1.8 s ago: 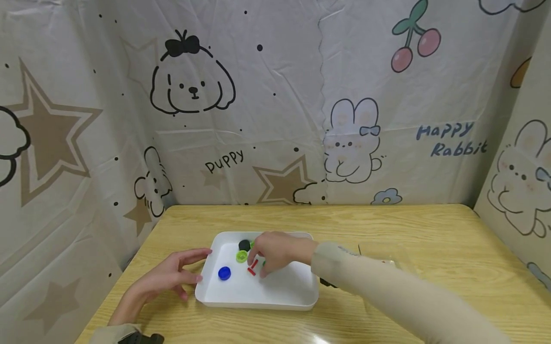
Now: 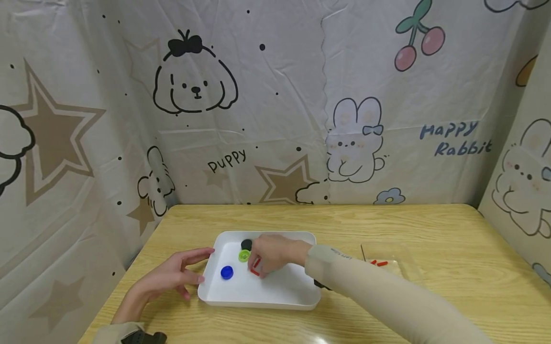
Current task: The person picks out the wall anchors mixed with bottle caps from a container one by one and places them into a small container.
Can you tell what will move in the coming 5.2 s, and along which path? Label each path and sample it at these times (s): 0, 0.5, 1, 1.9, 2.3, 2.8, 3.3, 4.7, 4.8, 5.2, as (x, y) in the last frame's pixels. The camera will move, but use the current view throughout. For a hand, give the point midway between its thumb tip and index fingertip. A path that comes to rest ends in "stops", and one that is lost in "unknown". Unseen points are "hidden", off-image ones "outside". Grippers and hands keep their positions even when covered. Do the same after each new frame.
red wall anchor: (255, 272) (255, 273) (256, 273) (264, 269) (284, 258) (305, 254) (325, 251) (382, 258) (383, 258) (387, 260)
right hand: (255, 272) (254, 272) (254, 272) (265, 268) (283, 258) (304, 255) (324, 253) (376, 257) (378, 258) (382, 260)

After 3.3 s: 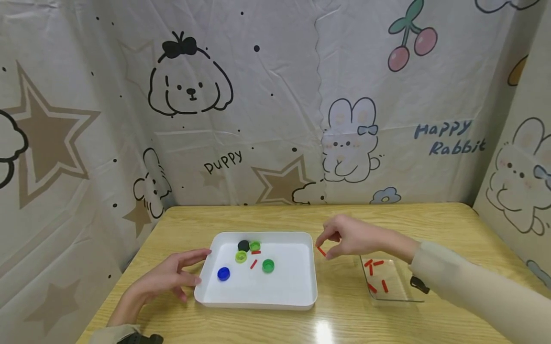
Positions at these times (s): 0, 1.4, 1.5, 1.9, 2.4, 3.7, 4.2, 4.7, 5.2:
red wall anchor: (321, 251) (377, 257) (378, 257) (383, 259) (385, 265) (383, 271) (383, 271) hidden hidden
right hand: (320, 253) (372, 257) (373, 257) (378, 260) (378, 263) (352, 255) (312, 255) (280, 256) (262, 258)

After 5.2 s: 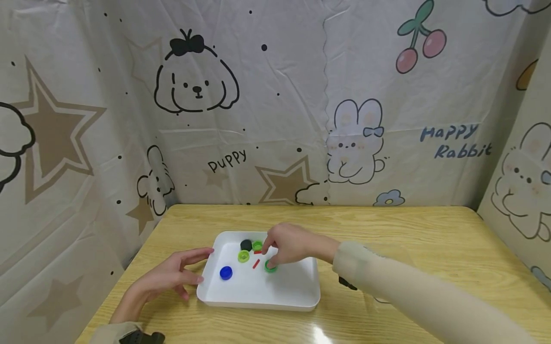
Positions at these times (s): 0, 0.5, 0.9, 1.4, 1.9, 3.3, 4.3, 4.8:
red wall anchor: (256, 264) (256, 264) (256, 264) (255, 266) (254, 272) (256, 274) (258, 275) (266, 274)
right hand: (266, 258) (261, 262) (261, 263) (257, 267) (255, 272) (257, 273) (258, 275) (266, 273)

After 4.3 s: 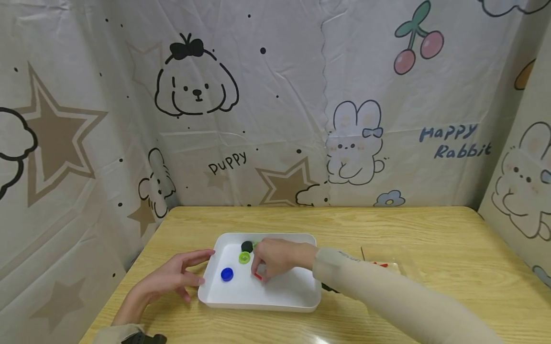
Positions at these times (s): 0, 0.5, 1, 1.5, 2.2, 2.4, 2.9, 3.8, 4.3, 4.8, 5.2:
red wall anchor: (258, 276) (267, 275) (284, 273) (305, 268) (348, 264) (360, 265) (383, 270) (384, 279) (375, 278) (375, 278) hidden
right hand: (258, 276) (267, 274) (282, 272) (304, 268) (345, 266) (355, 265) (377, 269) (383, 276) (368, 265) (323, 257) (294, 250)

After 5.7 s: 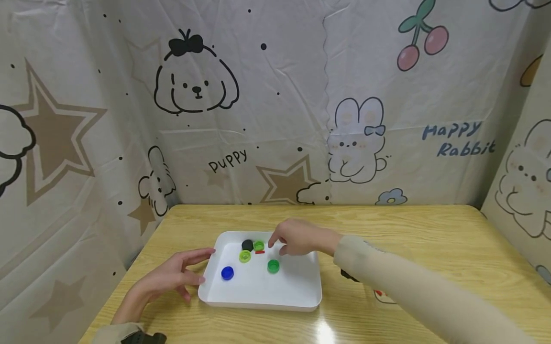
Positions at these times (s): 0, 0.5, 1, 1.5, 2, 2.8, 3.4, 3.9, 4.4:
right hand: (274, 249) (268, 250) (268, 252) (263, 253) (264, 255) stops

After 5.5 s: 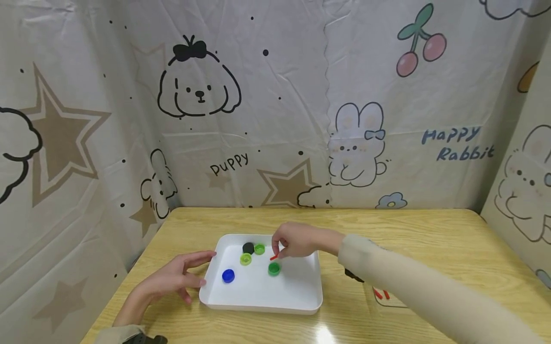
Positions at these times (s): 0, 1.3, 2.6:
red wall anchor: (275, 257) (360, 256) (397, 278)
right hand: (278, 256) (361, 255) (394, 276)

